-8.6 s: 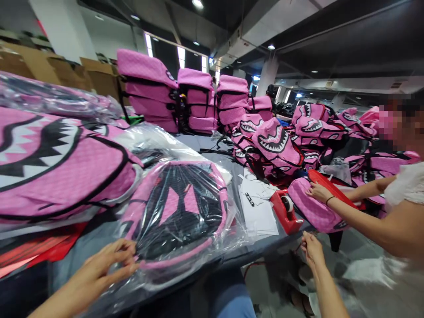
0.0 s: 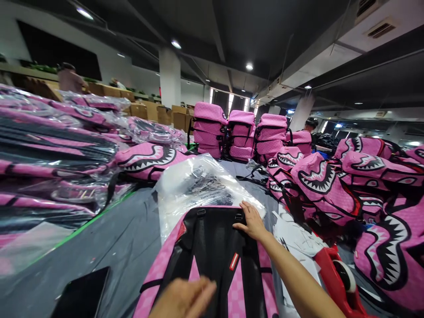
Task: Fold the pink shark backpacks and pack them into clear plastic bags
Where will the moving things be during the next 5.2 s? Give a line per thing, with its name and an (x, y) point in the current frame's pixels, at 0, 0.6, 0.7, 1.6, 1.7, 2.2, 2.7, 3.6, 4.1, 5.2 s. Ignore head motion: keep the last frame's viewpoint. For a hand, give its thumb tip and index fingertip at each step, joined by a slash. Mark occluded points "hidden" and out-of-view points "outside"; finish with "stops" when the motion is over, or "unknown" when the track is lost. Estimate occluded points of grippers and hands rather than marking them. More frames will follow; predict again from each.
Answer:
pink shark backpack with black back panel: (212, 269) (213, 294) (213, 305) (216, 280) (218, 280) (215, 281) (217, 281) (218, 287) (211, 305) (205, 292)
left hand: (211, 279)/(211, 287) (205, 240)/(206, 228) (207, 247)/(208, 234) (242, 251)/(238, 225) (242, 255)/(239, 228) (240, 254)/(237, 229) (243, 254)/(237, 231) (240, 251)/(235, 226) (234, 237)/(233, 222) (217, 270)/(223, 267)
right hand: (232, 225)/(235, 207) (243, 244)/(239, 231) (246, 250)/(241, 237) (241, 231)/(239, 224) (245, 229)/(240, 222) (247, 229)/(246, 220) (202, 224)/(197, 219) (203, 221)/(202, 214) (206, 270)/(209, 242) outside

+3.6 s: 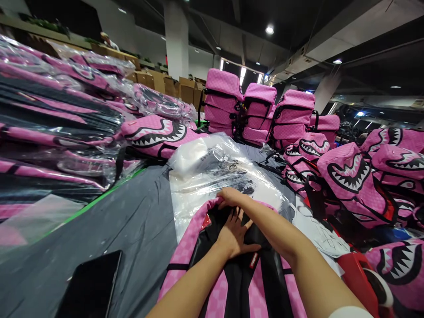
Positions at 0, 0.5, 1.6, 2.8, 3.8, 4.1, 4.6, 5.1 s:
pink shark backpack with black back panel: (232, 274) (227, 292) (219, 278) (227, 249) (233, 256) stops
clear plastic bag: hidden hidden hidden (220, 178) (235, 179) (236, 194) (235, 217) (232, 229)
left hand: (260, 248)/(253, 218) (252, 230)/(250, 214) (237, 268)/(242, 263) (245, 255)/(249, 229) (254, 182)/(254, 185) (244, 204)/(237, 203) (238, 268)/(224, 287) (189, 234)/(194, 226)
right hand: (219, 210)/(217, 202) (227, 270)/(228, 238) outside (283, 199)/(285, 199) (312, 165)/(316, 168) (306, 206)/(314, 204) (257, 212)/(252, 217) (262, 231)/(256, 228)

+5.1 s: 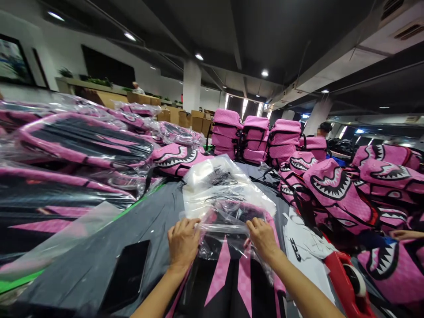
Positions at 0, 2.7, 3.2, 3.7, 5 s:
pink shark backpack with black back panel: (229, 269) hidden (237, 272) (242, 234) (243, 228)
clear plastic bag: (229, 225) hidden (235, 277) (234, 248) (235, 243)

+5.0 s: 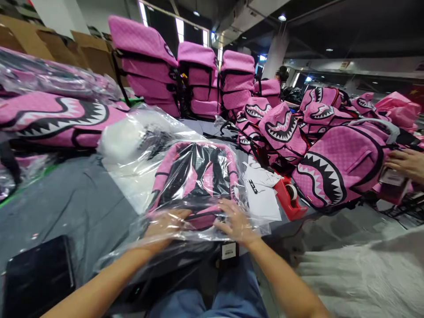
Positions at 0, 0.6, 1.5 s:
left hand: (189, 222)/(192, 216) (226, 246)/(222, 247) (222, 246)/(215, 256)
right hand: (216, 224)/(216, 210) (246, 247)/(239, 242) (241, 274)/(233, 264)

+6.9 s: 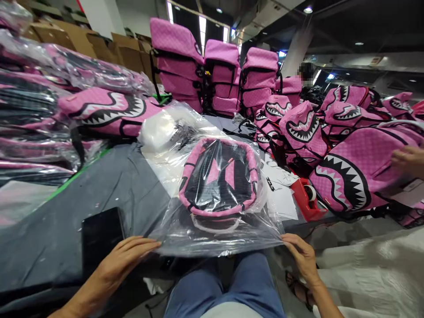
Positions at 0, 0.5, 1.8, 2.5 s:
left hand: (139, 253)/(158, 247) (155, 215)/(161, 220) (221, 209)/(214, 217) unknown
right hand: (285, 241)/(281, 242) (285, 212)/(279, 217) (284, 226)/(282, 222) (308, 207)/(307, 213)

